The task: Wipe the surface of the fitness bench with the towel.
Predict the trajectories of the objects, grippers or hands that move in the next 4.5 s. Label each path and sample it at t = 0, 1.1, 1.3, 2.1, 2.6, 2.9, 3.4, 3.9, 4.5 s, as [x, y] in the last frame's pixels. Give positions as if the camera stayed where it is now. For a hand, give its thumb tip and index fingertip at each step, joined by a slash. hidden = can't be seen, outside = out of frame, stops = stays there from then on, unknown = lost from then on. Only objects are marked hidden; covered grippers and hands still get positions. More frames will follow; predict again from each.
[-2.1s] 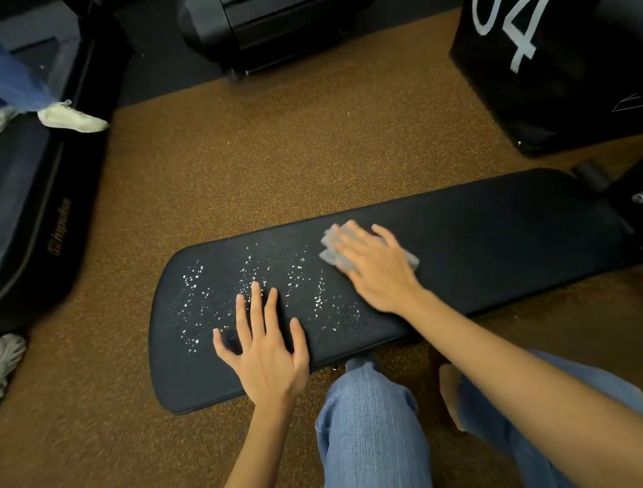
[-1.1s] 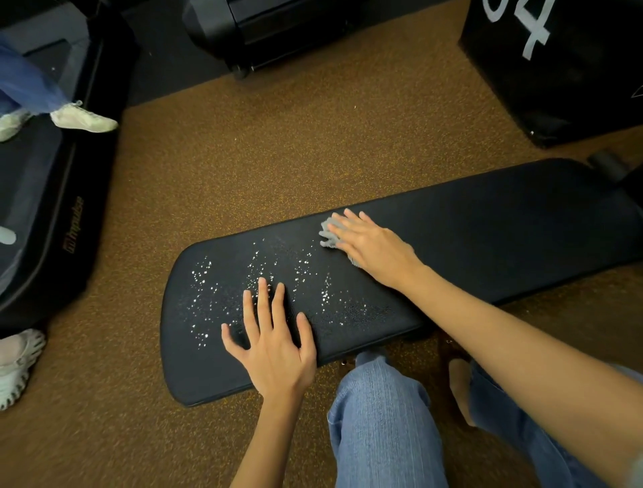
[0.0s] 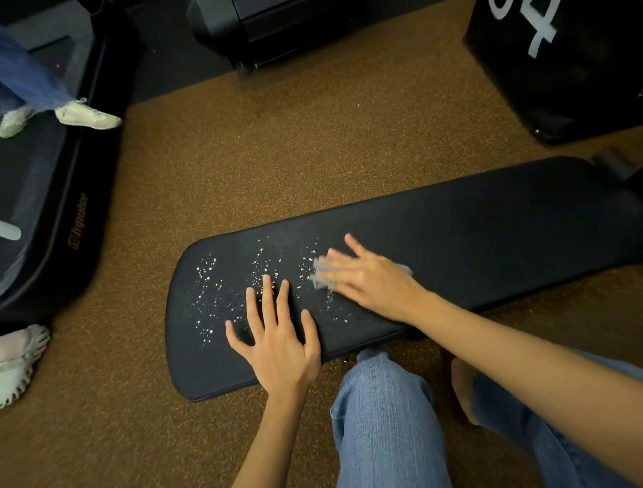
gray towel: [337, 274] [344, 293] [339, 298] [355, 264] [351, 346] [380, 319] [333, 229] [305, 260] [314, 276]
right hand: [336, 284]/[320, 271] [366, 290]/[332, 289] [356, 300]/[322, 295] [358, 284]/[338, 248] [370, 340]/[338, 336] [409, 304]/[368, 304] [334, 241]/[327, 218] [327, 267]/[298, 247] [346, 274]/[310, 264]

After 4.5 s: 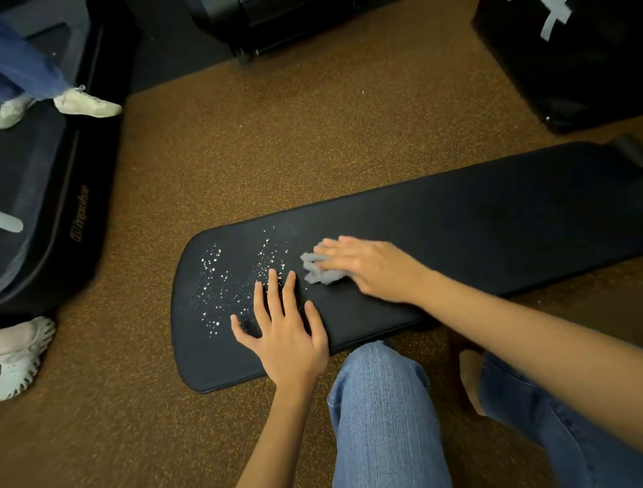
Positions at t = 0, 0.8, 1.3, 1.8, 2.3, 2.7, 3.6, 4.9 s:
gray towel: [323, 267] [331, 249] [341, 231] [324, 226] [334, 226] [323, 225] [298, 207] [267, 224]
left hand: [304, 303]/[289, 276] [304, 302]/[290, 276] [303, 304]/[290, 276] [303, 303]/[290, 275] [355, 236]/[324, 209] [346, 225]/[332, 207] [315, 215]/[307, 190] [256, 255]/[272, 210]
right hand: [355, 265]/[318, 255] [360, 253]/[325, 237] [358, 254]/[340, 216] [317, 240]/[324, 209] [390, 233]/[384, 186] [385, 241]/[380, 214] [382, 239]/[372, 218] [373, 243]/[362, 215]

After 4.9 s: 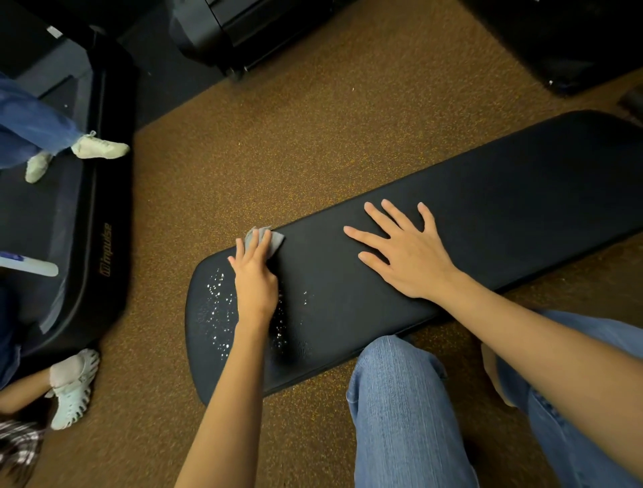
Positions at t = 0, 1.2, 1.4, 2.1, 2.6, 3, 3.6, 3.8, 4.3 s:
gray towel: [262, 244] [237, 255] [236, 258] [277, 259] [282, 258] [267, 268] [257, 254] [278, 252] [270, 248]
left hand: [256, 276]/[265, 229] [228, 260]/[236, 252] [218, 252]/[233, 245] [297, 269]/[286, 241] [298, 260]/[281, 236] [266, 281]/[263, 256] [258, 265]/[253, 245] [285, 264]/[282, 241] [282, 258]/[270, 235]

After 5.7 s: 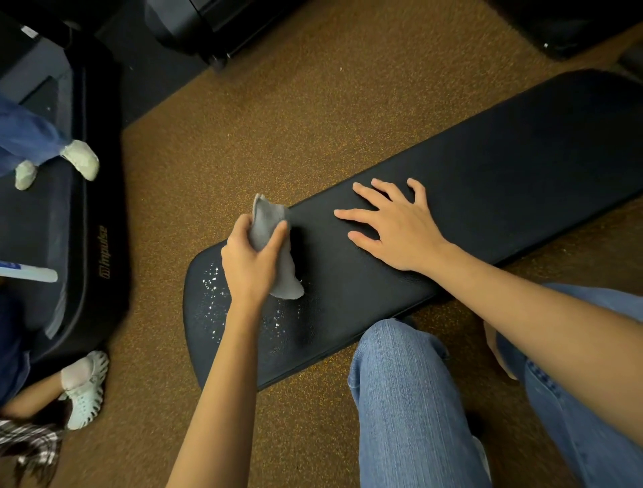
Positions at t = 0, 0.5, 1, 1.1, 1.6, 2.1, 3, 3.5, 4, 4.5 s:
gray towel: [274, 244] [287, 246] [289, 241] [286, 244] [285, 252] [302, 254] [261, 241] [230, 240] [202, 251] [206, 262]
left hand: [283, 224]/[263, 241] [296, 241]/[281, 213] [309, 240]/[304, 212] [301, 244]/[298, 217] [293, 253]/[295, 233] [301, 287]/[310, 240] [267, 281]/[272, 231] [235, 274]/[237, 234] [211, 284]/[213, 244] [215, 304]/[215, 253]

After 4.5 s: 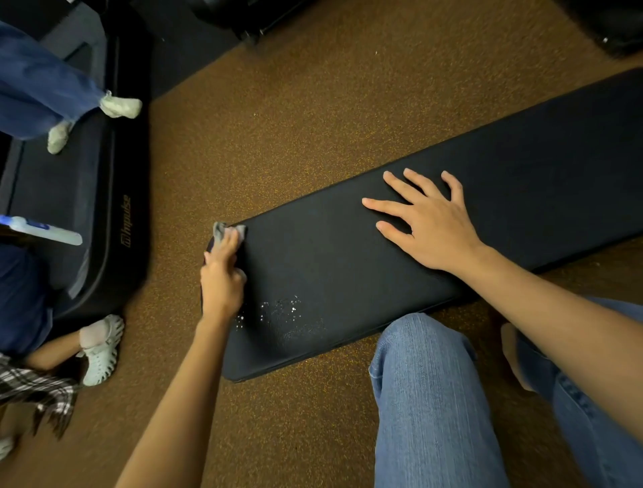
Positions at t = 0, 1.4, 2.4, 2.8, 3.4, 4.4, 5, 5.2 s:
gray towel: [228, 238] [218, 228] [231, 276] [219, 285] [234, 311] [254, 312] [284, 315] [251, 291]
left hand: [233, 281]/[237, 231] [219, 256]/[225, 220] [228, 318]/[237, 267] [217, 327]/[227, 278] [236, 350]/[240, 301] [265, 343]/[263, 295] [298, 346]/[284, 297] [263, 324]/[243, 278]
right hand: [381, 221]/[369, 199] [381, 222]/[369, 199] [336, 270]/[316, 249] [283, 280]/[246, 271] [295, 284]/[261, 271] [300, 284]/[270, 274] [307, 275]/[286, 256] [308, 275]/[289, 257]

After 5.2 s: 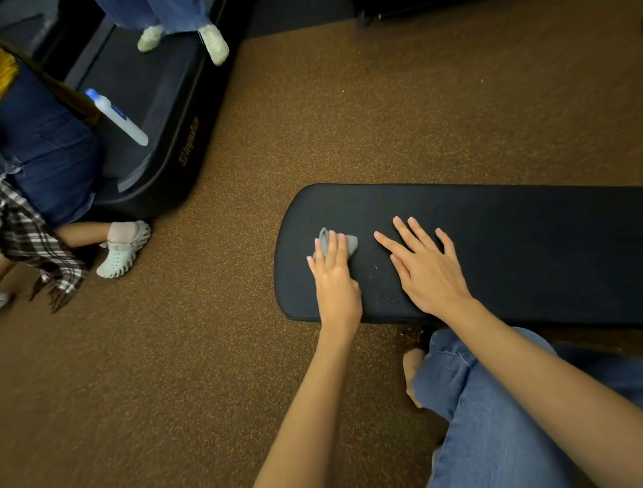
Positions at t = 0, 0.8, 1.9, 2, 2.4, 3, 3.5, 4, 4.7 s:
gray towel: [336, 247] [343, 257] [356, 282] [384, 272] [342, 288] [337, 276] [439, 248] [386, 196] [354, 224]
left hand: [335, 279]/[333, 233] [303, 271]/[285, 253] stops
right hand: [397, 253]/[382, 231] [344, 275]/[338, 252] [387, 299]/[354, 274] [416, 288]/[385, 263] [348, 314]/[334, 280] [347, 300]/[332, 268] [448, 277]/[440, 239] [398, 218]/[388, 180] [381, 233]/[352, 218]

